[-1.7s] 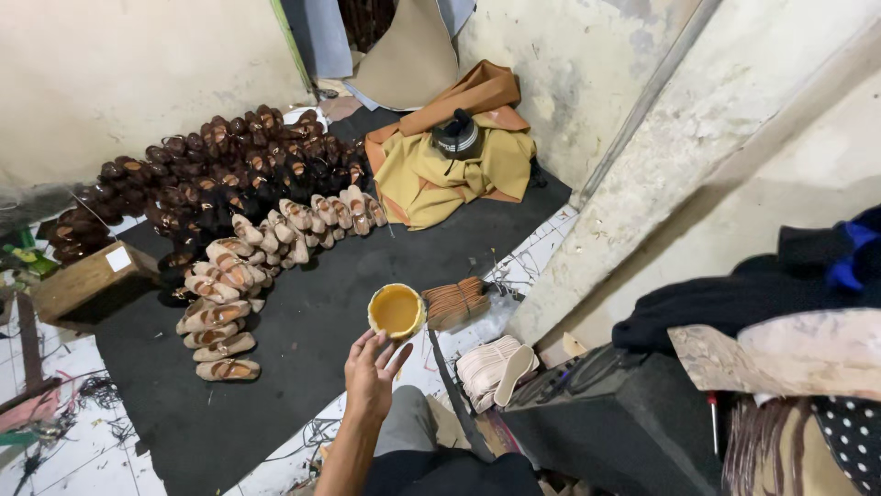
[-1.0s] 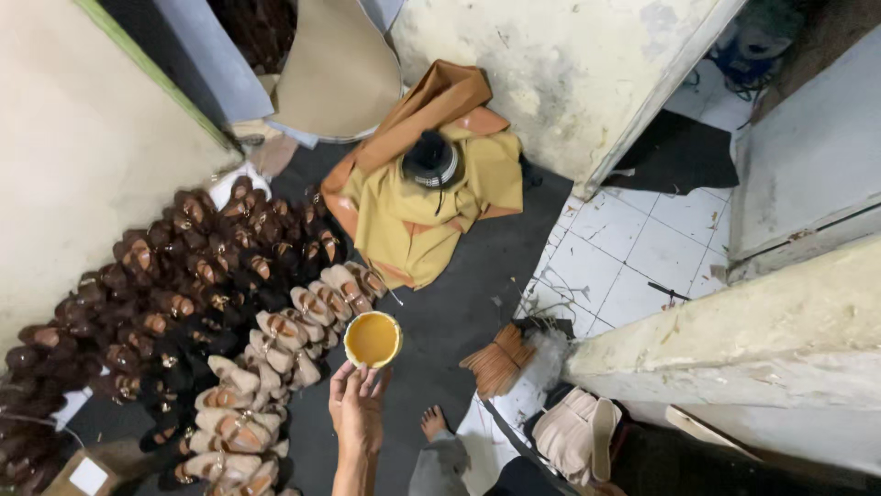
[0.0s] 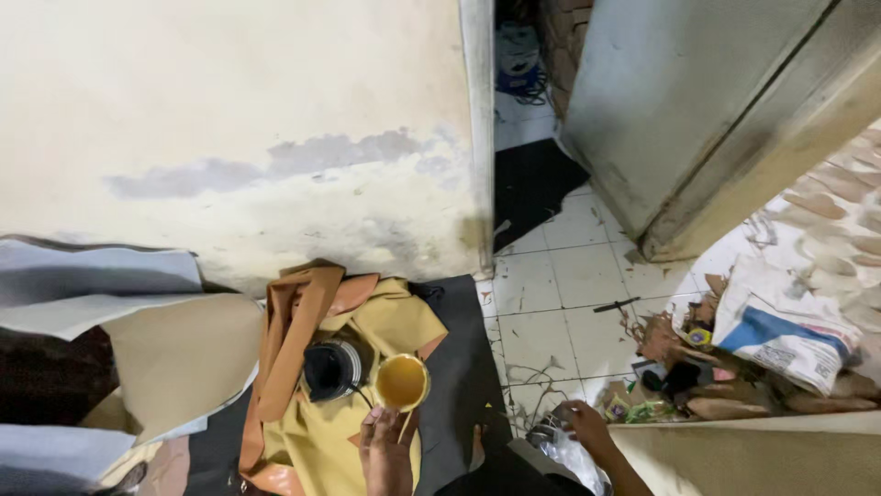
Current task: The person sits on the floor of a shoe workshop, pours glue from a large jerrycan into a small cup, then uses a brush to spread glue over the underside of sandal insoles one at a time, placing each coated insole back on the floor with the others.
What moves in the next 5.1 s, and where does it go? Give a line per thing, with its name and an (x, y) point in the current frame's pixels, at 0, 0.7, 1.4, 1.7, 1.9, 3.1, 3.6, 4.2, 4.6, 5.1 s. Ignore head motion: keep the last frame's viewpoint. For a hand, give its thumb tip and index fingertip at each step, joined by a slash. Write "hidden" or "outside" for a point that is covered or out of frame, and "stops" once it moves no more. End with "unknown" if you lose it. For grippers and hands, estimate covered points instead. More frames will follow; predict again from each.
small glue cup: (401, 383) (612, 209) outside outside outside outside outside outside outside outside
left hand: (384, 414)/(383, 405) (582, 219)/(578, 218) outside outside outside outside outside outside outside outside

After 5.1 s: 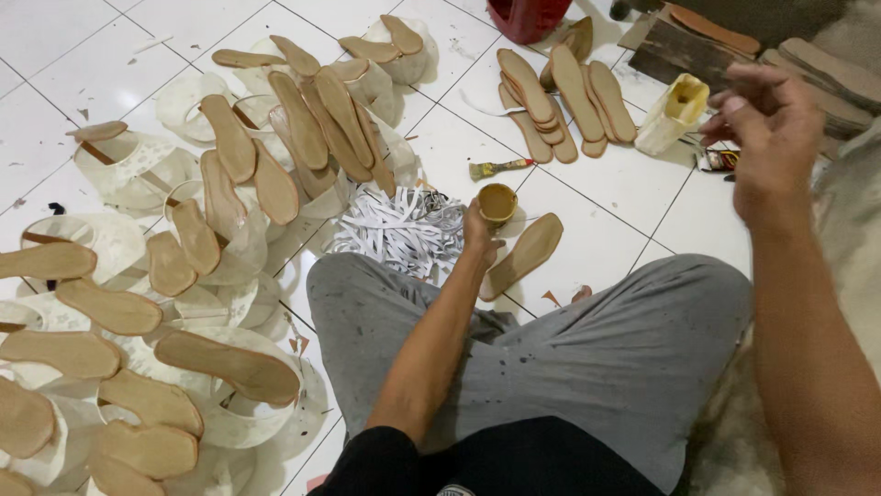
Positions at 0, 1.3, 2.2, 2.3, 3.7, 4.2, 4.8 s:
red-tipped glue brush: (501, 167) (505, 167) (546, 136) (545, 138) (510, 192) (514, 187) (506, 188)
tan sandal insole: (523, 255) (485, 249) (324, 231) (329, 227) (390, 232) (411, 239) (449, 223)
left hand: (474, 194)/(477, 194) (495, 270)/(482, 230) (314, 251)/(317, 206) (321, 249)/(313, 203) (363, 233)/(384, 208) (376, 234)/(394, 203) (408, 212)/(434, 181)
right hand: (727, 100)/(725, 80) (522, 183)/(512, 161) (569, 117)/(577, 106) (557, 127)/(566, 115) (505, 203)/(509, 195) (509, 199)/(514, 193) (491, 201)/(487, 196)

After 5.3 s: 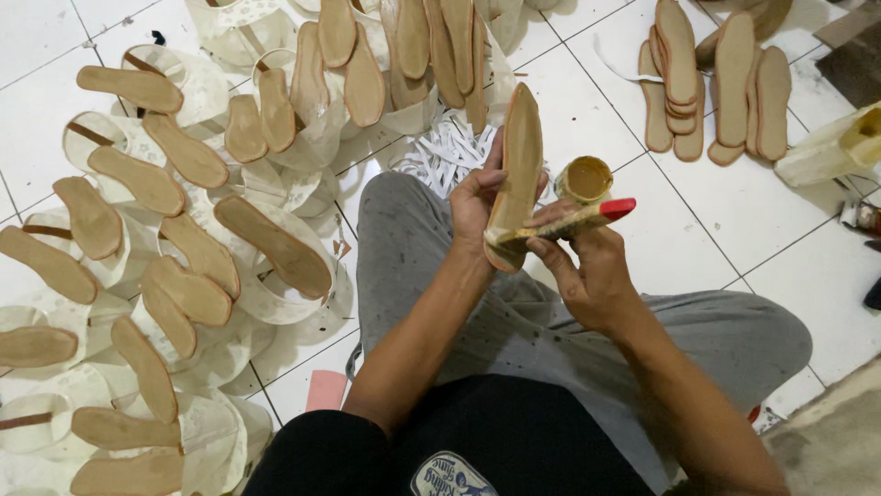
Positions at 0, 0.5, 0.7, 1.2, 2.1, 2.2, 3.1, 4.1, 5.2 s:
red-tipped glue brush: (562, 223) (512, 302) (533, 248) (486, 176) (538, 153) (612, 133) (743, 168) (741, 169) (772, 180)
tan sandal insole: (515, 176) (455, 154) (457, 182) (394, 229) (389, 200) (378, 201) (592, 29) (595, 64) (624, 26)
left hand: (495, 175)/(510, 123) (448, 160)/(454, 95) (445, 195)/(460, 118) (403, 231)/(429, 144) (380, 222)/(399, 142) (370, 216)/(378, 144) (527, 4)/(552, 12) (567, 41)/(552, 37) (701, 103)/(687, 42)
right hand: (537, 246)/(535, 231) (505, 292)/(504, 276) (508, 257)/(511, 241) (479, 167)/(468, 153) (530, 151)/(533, 135) (580, 146)/(583, 130) (736, 161)/(727, 160) (738, 164)/(726, 160) (770, 170)/(755, 170)

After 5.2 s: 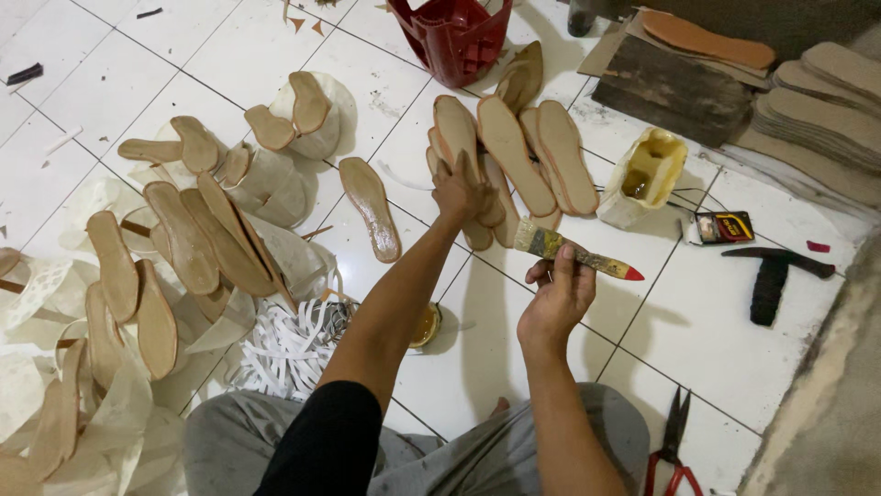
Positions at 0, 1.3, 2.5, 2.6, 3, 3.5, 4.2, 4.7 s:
red-tipped glue brush: (578, 255) (632, 266) (619, 254) (618, 253) (615, 241) (475, 271) (370, 377) (314, 455)
tan sandal insole: hidden (477, 238) (477, 238) (476, 239) (454, 369) (290, 462) (275, 387) (228, 430)
larger stack of tan insoles: (464, 168) (489, 221) stops
smaller stack of tan insoles: (540, 156) (548, 202) (558, 253) stops
left hand: (502, 183)/(461, 135) (575, 271)/(581, 242) (463, 246)/(445, 217) (488, 249)/(448, 210) (452, 363)/(460, 306) (284, 456)/(275, 389) (155, 403)/(180, 337) (180, 377)/(194, 344)
right hand: (568, 249)/(561, 248) (631, 263)/(620, 255) (611, 251)/(602, 249) (611, 248)/(602, 247) (600, 229)/(595, 232) (457, 279)/(463, 264) (336, 438)/(367, 363) (324, 478)/(309, 422)

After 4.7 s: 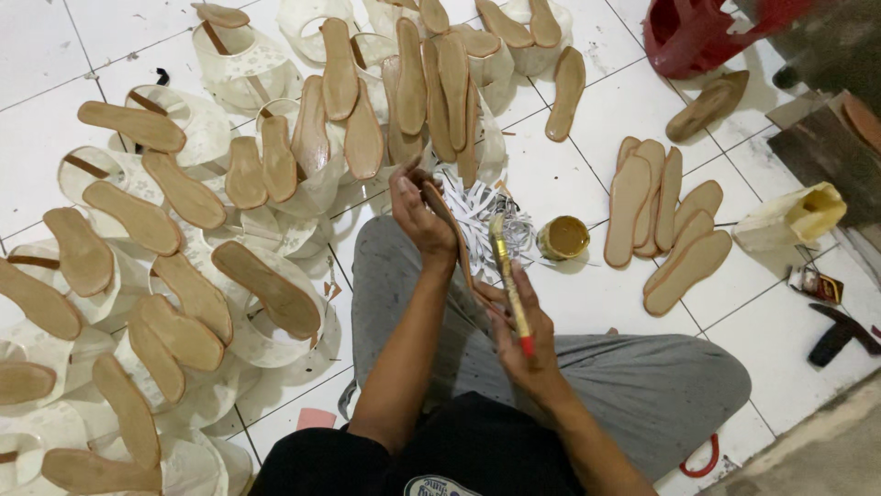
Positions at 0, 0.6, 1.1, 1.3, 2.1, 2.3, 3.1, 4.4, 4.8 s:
red-tipped glue brush: (511, 285) (627, 245) (578, 239) (589, 237) (600, 243) (627, 219) (528, 307) (599, 244) (634, 214)
tan sandal insole: (447, 237) (451, 234) (435, 279) (439, 274) (477, 274) (512, 275) (495, 236) (455, 277) (489, 286)
left hand: (400, 183)/(412, 164) (447, 226)/(451, 193) (416, 262)/(435, 235) (419, 257)/(432, 222) (460, 269)/(469, 220) (496, 275)/(512, 223) (477, 235)/(483, 188) (424, 243)/(460, 228) (457, 275)/(504, 227)
right hand: (497, 309)/(533, 256) (600, 246)/(615, 236) (569, 247)/(579, 242) (577, 246)/(584, 241) (590, 252)/(593, 246) (607, 230)/(604, 219) (510, 315)/(506, 292) (588, 245)/(592, 245) (610, 220)/(607, 211)

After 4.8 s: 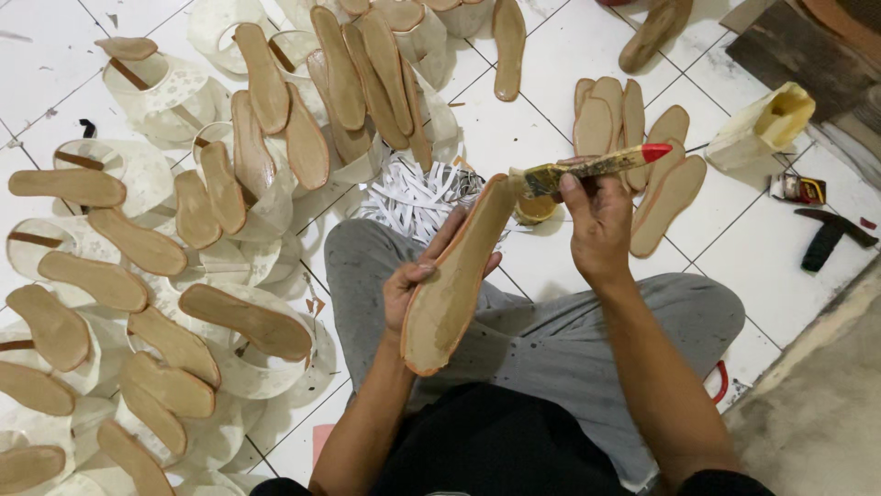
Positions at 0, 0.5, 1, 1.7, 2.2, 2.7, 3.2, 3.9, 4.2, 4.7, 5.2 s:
red-tipped glue brush: (591, 167) (522, 225) (480, 324) (487, 299) (472, 289) (538, 227) (609, 159) (691, 165) (678, 165) (670, 168) (668, 168)
tan sandal insole: (456, 276) (469, 255) (442, 240) (417, 195) (425, 220) (505, 235) (542, 175) (508, 107) (506, 116) (508, 119) (491, 127)
left hand: (422, 272)/(461, 210) (412, 221)/(476, 191) (416, 222)/(436, 179) (391, 196)/(392, 148) (389, 205)/(432, 171) (444, 214)/(466, 205) (510, 218)/(515, 203) (504, 93)/(498, 68) (484, 111)/(483, 62) (481, 128)/(500, 68) (517, 133)/(521, 113)
right hand: (568, 179)/(564, 169) (503, 241)/(498, 226) (486, 325)/(467, 303) (475, 295)/(467, 280) (482, 285)/(472, 270) (540, 232)/(525, 212) (600, 168)/(588, 148) (689, 168)/(679, 157) (675, 168)/(665, 159) (666, 169)/(659, 162) (665, 169)/(657, 163)

